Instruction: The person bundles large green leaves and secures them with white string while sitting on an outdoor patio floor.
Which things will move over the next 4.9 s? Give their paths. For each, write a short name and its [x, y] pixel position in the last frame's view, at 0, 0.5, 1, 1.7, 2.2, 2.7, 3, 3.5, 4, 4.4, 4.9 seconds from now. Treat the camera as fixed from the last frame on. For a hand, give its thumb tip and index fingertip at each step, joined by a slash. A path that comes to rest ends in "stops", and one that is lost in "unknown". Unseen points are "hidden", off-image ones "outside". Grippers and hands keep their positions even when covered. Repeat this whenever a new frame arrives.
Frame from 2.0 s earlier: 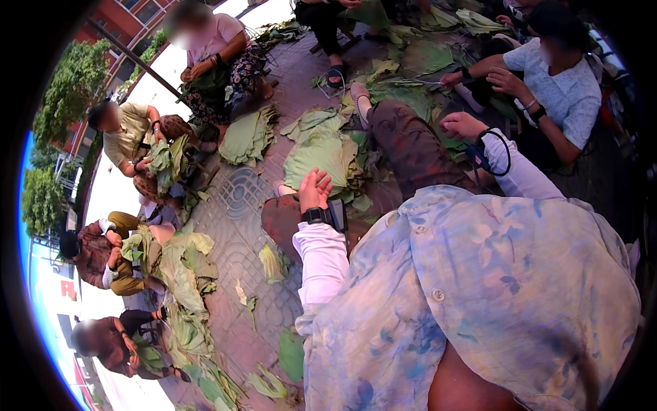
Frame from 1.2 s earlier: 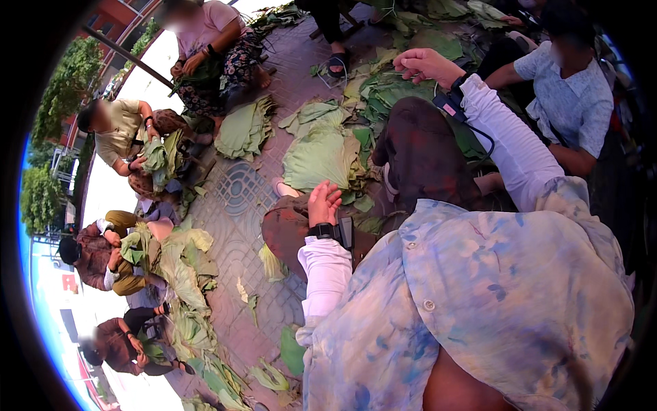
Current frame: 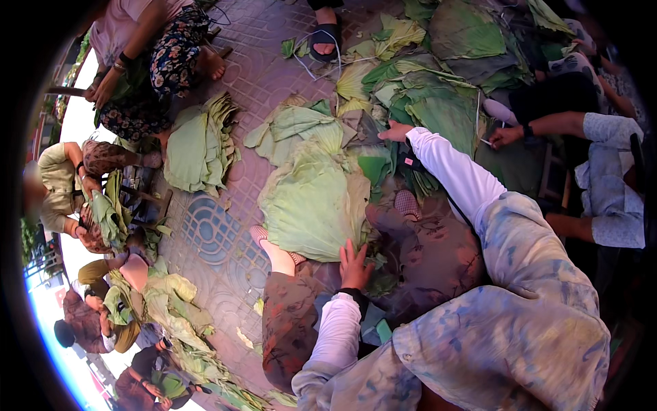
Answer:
bunch of yellow-green and brown leaves: [355, 90] [355, 90] [352, 85] [333, 86] [245, 79] [307, 132] [298, 130] stops
left hand: [372, 267]/[366, 247] [381, 269]/[370, 245] [380, 271]/[370, 246] [381, 270]/[370, 243] [381, 267]/[371, 243] [382, 268]/[371, 243] [380, 262]/[371, 248] [416, 311]/[409, 291] [381, 305]/[376, 290] [385, 305]/[380, 290] [388, 299]/[385, 286]
right hand: [378, 136]/[389, 122] [360, 101]/[352, 89] [354, 120]/[340, 110] [349, 66]/[344, 55] [275, 72]/[282, 73] [317, 145]/[314, 149] [319, 146]/[322, 147] [564, 225]/[543, 214] [542, 264]/[534, 258] [520, 276]/[513, 271] [466, 272]/[464, 241]

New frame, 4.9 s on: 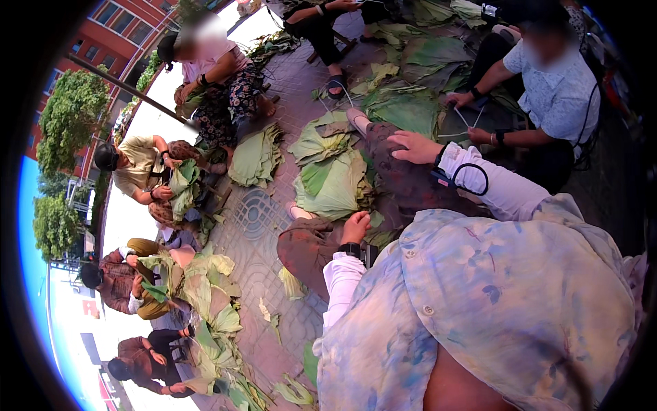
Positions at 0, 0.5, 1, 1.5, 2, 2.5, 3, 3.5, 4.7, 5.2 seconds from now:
left hand: [368, 216]/[368, 212] [371, 222]/[370, 219] [374, 219]/[374, 216] [369, 220]/[369, 217] [374, 215]/[375, 213] [372, 209]/[373, 207] [371, 209]/[372, 208] [368, 214]/[370, 211] [277, 197]/[283, 187] [278, 190]/[284, 182]
right hand: [397, 156]/[390, 139] [379, 168]/[376, 152] [385, 173]/[381, 155] [385, 174]/[381, 156] [381, 150]/[378, 152] [391, 178]/[385, 168] [391, 180]/[386, 170] [394, 183]/[387, 170] [385, 182]/[379, 171] [390, 184]/[386, 173]

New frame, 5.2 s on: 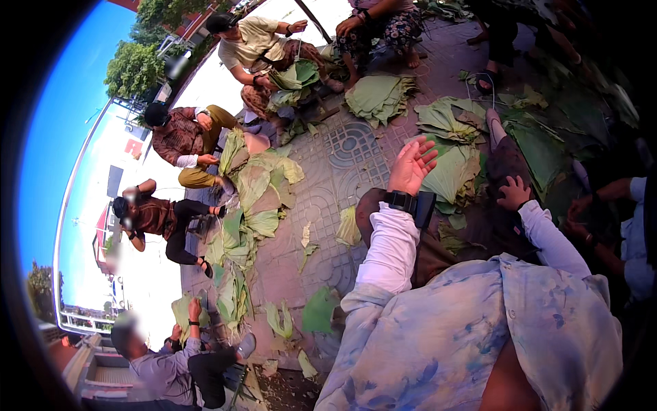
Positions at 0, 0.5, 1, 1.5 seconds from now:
left hand: [415, 143]/[423, 139] [402, 154]/[409, 150] [411, 149]/[418, 146] [423, 154]/[429, 152]
right hand: [500, 204]/[502, 191] [458, 189]/[457, 193] [450, 201]/[451, 206] [456, 196]/[454, 203]

